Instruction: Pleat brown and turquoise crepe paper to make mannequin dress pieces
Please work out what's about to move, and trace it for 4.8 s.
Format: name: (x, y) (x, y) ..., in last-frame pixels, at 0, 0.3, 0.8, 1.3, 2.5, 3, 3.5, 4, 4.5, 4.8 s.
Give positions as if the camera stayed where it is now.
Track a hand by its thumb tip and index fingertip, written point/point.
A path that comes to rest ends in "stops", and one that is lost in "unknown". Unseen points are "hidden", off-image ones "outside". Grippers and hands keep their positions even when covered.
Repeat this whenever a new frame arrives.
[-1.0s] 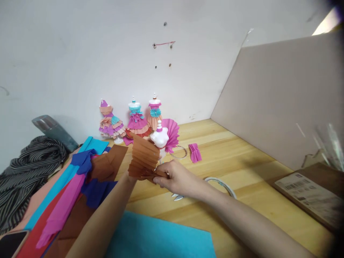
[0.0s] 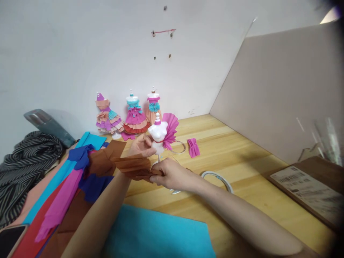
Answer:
pleated brown crepe paper: (135, 168) (136, 173) (133, 171) (135, 179) (140, 178) stops
dark blue crepe paper: (93, 185) (93, 185) (93, 185) (93, 185) (141, 217) (139, 215) (137, 197) (116, 177) (96, 214) (96, 214)
folded turquoise crepe paper sheet: (156, 233) (156, 233) (156, 233) (156, 233) (156, 233) (156, 233) (156, 233) (156, 233) (190, 235) (186, 234)
left hand: (157, 150)/(148, 145) (151, 146)/(148, 145) (111, 121)/(113, 125) (119, 187)/(120, 190) (145, 204)/(144, 182) (144, 195)/(135, 203) (137, 185)/(131, 188) (113, 171)/(106, 167) outside/(175, 206) outside/(148, 246)
right hand: (152, 180)/(159, 184) (152, 184)/(156, 189) (147, 183)/(148, 185) (146, 208)/(146, 212) (151, 220)/(153, 208) (156, 200)/(160, 197) (158, 187)/(163, 192) (162, 228)/(163, 231) (162, 224)/(160, 219) (171, 236)/(165, 225)

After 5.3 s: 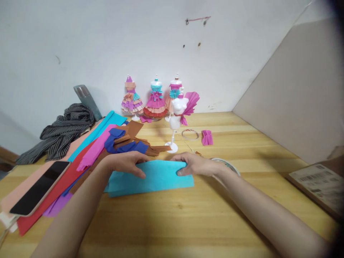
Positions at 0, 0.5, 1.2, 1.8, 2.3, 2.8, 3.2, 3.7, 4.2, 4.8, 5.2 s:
folded turquoise crepe paper sheet: (152, 178) (150, 182) (158, 184) (150, 171) (151, 181) (148, 184) (149, 184) (150, 188) (150, 188) (152, 191) (151, 191)
small blue thread snips: (196, 163) (196, 163) (189, 167) (183, 170) (197, 167) (184, 161) (182, 165) (182, 168) (183, 169) (177, 171) (177, 170)
left hand: (145, 178)/(149, 171) (157, 180)/(159, 178) (157, 178)/(158, 177) (155, 166)/(157, 162) (163, 164)/(164, 160) (162, 159)/(159, 162) (159, 157)/(157, 160) (164, 163)/(162, 162) (164, 163)/(162, 163) stops
right hand: (178, 177)/(172, 170) (199, 143)/(198, 144) (186, 174)/(186, 175) (182, 173)/(181, 175) (184, 170)/(186, 172) (179, 164)/(182, 173) (182, 164)/(188, 177) (181, 168)/(196, 180) (182, 169)/(192, 180) (177, 172)/(180, 182) (177, 169)/(179, 180)

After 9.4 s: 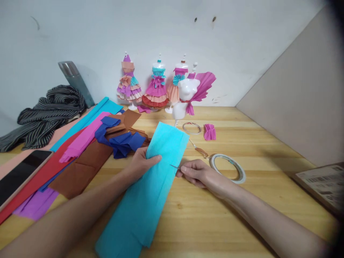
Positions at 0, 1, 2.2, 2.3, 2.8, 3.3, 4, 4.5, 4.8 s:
folded turquoise crepe paper sheet: (147, 187) (147, 187) (149, 190) (148, 190) (148, 191) (149, 191) (150, 191) (149, 194) (149, 194)
left hand: (166, 158)/(163, 157) (166, 159)/(163, 158) (169, 161)/(164, 163) (169, 161)/(164, 163) (168, 161)/(162, 165) (168, 161)/(163, 164) (167, 163)/(163, 161) stops
right hand: (178, 166)/(178, 177) (179, 166)/(180, 178) (177, 166)/(180, 178) (177, 166)/(182, 179) (176, 166)/(191, 180) (177, 167)/(188, 179) (178, 167)/(187, 178) (175, 166)/(190, 180) (172, 166)/(187, 180)

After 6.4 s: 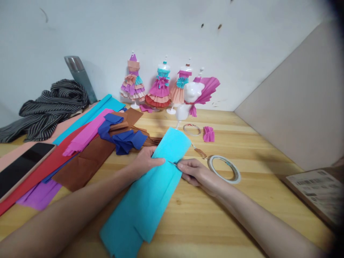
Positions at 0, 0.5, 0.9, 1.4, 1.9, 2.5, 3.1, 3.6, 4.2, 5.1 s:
right hand: (176, 164)/(189, 176) (175, 163)/(188, 177) (171, 161)/(180, 174) (171, 162)/(182, 174) (171, 162)/(182, 173) (172, 162)/(182, 173) (174, 160)/(184, 172) (173, 162)/(184, 174) (175, 162)/(185, 173) (174, 163)/(188, 174)

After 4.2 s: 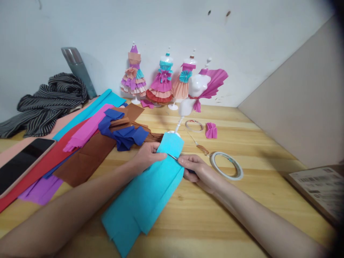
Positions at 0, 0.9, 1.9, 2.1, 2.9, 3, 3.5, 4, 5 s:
small blue thread snips: (175, 158) (178, 162) (171, 156) (172, 156) (172, 155) (172, 155) (172, 155) (170, 154) (168, 153)
left hand: (170, 158)/(166, 157) (170, 160)/(169, 159) (170, 159)/(171, 156) (170, 159)/(170, 157) (167, 152)/(157, 157) (167, 152)/(156, 156) (168, 154)/(164, 158) (170, 156)/(167, 158) (170, 157)/(167, 158)
right hand: (177, 158)/(187, 169) (176, 160)/(190, 171) (172, 155)/(184, 166) (173, 155)/(185, 166) (174, 154)/(186, 167) (175, 154)/(187, 167) (173, 153)/(186, 166) (170, 154)/(180, 166) (168, 153)/(174, 165)

